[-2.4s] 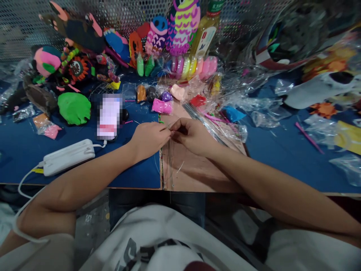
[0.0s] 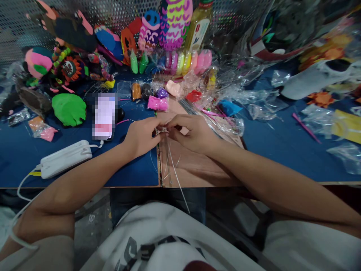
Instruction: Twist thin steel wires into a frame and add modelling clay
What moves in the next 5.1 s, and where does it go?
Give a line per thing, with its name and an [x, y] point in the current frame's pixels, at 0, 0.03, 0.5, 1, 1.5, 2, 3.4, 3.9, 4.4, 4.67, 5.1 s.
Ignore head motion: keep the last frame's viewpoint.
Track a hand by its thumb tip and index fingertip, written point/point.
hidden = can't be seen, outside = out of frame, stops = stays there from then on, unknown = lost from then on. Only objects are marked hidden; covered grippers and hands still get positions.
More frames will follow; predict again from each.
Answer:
left hand: [162, 133]/[164, 127] [162, 133]/[165, 127] [162, 134]/[165, 133] [162, 135]/[163, 131] [164, 131]/[165, 135] [164, 135]/[166, 136] [160, 140]/[165, 137] [163, 148]/[165, 137] [163, 139]/[164, 135] [161, 134]/[162, 134] [158, 127]/[160, 128]
right hand: [170, 130]/[165, 132] [170, 130]/[165, 133] [170, 134]/[164, 137] [165, 142]/[165, 136] [165, 136]/[169, 136] [168, 136]/[163, 129] [171, 136]/[161, 132] [171, 137]/[164, 135] [168, 136]/[165, 133] stops

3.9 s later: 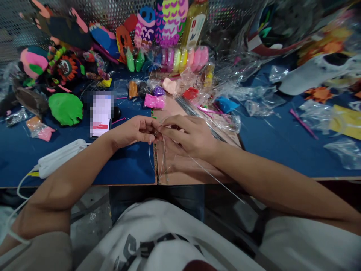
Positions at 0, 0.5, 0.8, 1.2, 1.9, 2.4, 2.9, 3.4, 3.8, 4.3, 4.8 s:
thin steel wire frame: [163, 152] [162, 151] [162, 152] [162, 151] [156, 152] [156, 152] [157, 153] stops
left hand: [158, 146]/[161, 135] [158, 137]/[159, 133] [156, 132]/[158, 132] [154, 126]/[156, 126] [157, 133]/[154, 132] [160, 132]/[154, 129] [156, 133]/[155, 132] [158, 137]/[156, 137] [158, 144]/[158, 138] [157, 140]/[156, 136] [155, 139]/[157, 139]
right hand: [167, 135]/[160, 134] [163, 135]/[160, 131] [163, 134]/[161, 131] [161, 135]/[160, 132] [161, 132]/[161, 133] [161, 131]/[162, 134] [166, 130]/[164, 134] [169, 135]/[167, 140] [170, 136]/[168, 142] [167, 133]/[165, 137] [168, 135]/[167, 140]

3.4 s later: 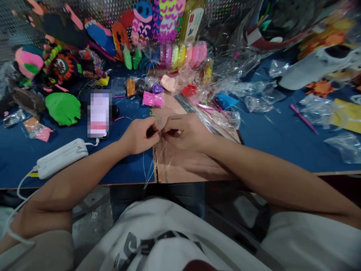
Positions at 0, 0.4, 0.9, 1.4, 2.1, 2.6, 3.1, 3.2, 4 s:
left hand: [157, 136]/[155, 135] [157, 142]/[156, 136] [156, 138]/[155, 134] [153, 137]/[156, 138] [160, 133]/[153, 133] [155, 145]/[154, 142] [154, 136]/[155, 136] [155, 134]/[156, 135] [163, 136]/[160, 132]

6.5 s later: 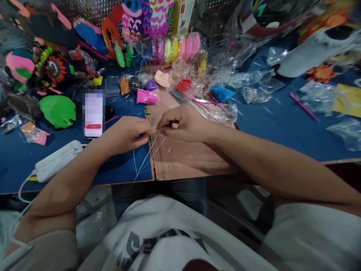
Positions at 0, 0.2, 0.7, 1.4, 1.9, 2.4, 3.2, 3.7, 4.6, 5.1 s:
thin steel wire frame: [151, 151] [154, 153] [156, 160] [161, 158] [159, 154] [158, 149] [154, 127] [146, 124] [147, 115] [144, 116]
left hand: [146, 136]/[149, 140] [150, 136]/[150, 138] [157, 141]/[152, 143] [156, 144]/[150, 144] [149, 139]/[148, 142] [159, 123]/[161, 133] [141, 102]/[151, 122] [116, 92]/[142, 117] [148, 104]/[150, 119] [133, 94]/[140, 111]
right hand: [162, 130]/[159, 134] [160, 133]/[158, 135] [158, 137]/[157, 140] [157, 137]/[157, 138] [160, 132]/[158, 135] [158, 124]/[156, 122] [159, 117]/[153, 114] [151, 133]/[159, 135] [154, 117]/[160, 120] [159, 112]/[163, 118]

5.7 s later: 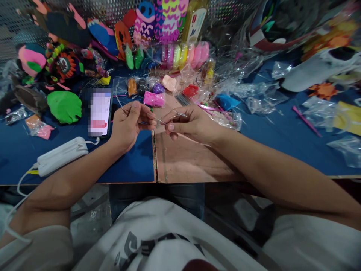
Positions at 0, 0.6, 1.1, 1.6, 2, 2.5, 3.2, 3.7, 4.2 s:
thin steel wire frame: [153, 117] [155, 115] [154, 115] [154, 118] [155, 120] [158, 123] [160, 124] [158, 120] [156, 122]
left hand: [140, 91]/[146, 113] [147, 95]/[150, 115] [149, 101]/[151, 116] [155, 107]/[155, 117] [163, 113]/[156, 122] [169, 122]/[159, 127] [167, 124]/[160, 124] [165, 119]/[159, 119] [165, 120]/[160, 118]
right hand: [166, 130]/[162, 125] [162, 122]/[167, 123] [166, 118]/[164, 113] [163, 130]/[161, 130] [160, 136]/[158, 135] [155, 132]/[162, 136] [159, 126]/[165, 121] [162, 127]/[170, 123] [160, 127]/[164, 130]

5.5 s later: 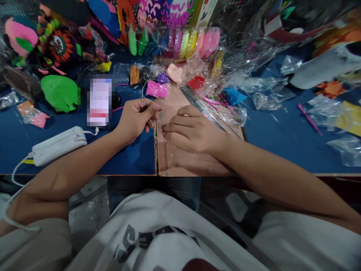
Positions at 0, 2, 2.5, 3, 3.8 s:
thin steel wire frame: [157, 117] [160, 101] [158, 102] [158, 100] [163, 103]
left hand: [168, 100]/[158, 111] [149, 83]/[147, 99] [147, 82]/[150, 99] [149, 84]/[149, 101] [160, 108]/[157, 108]

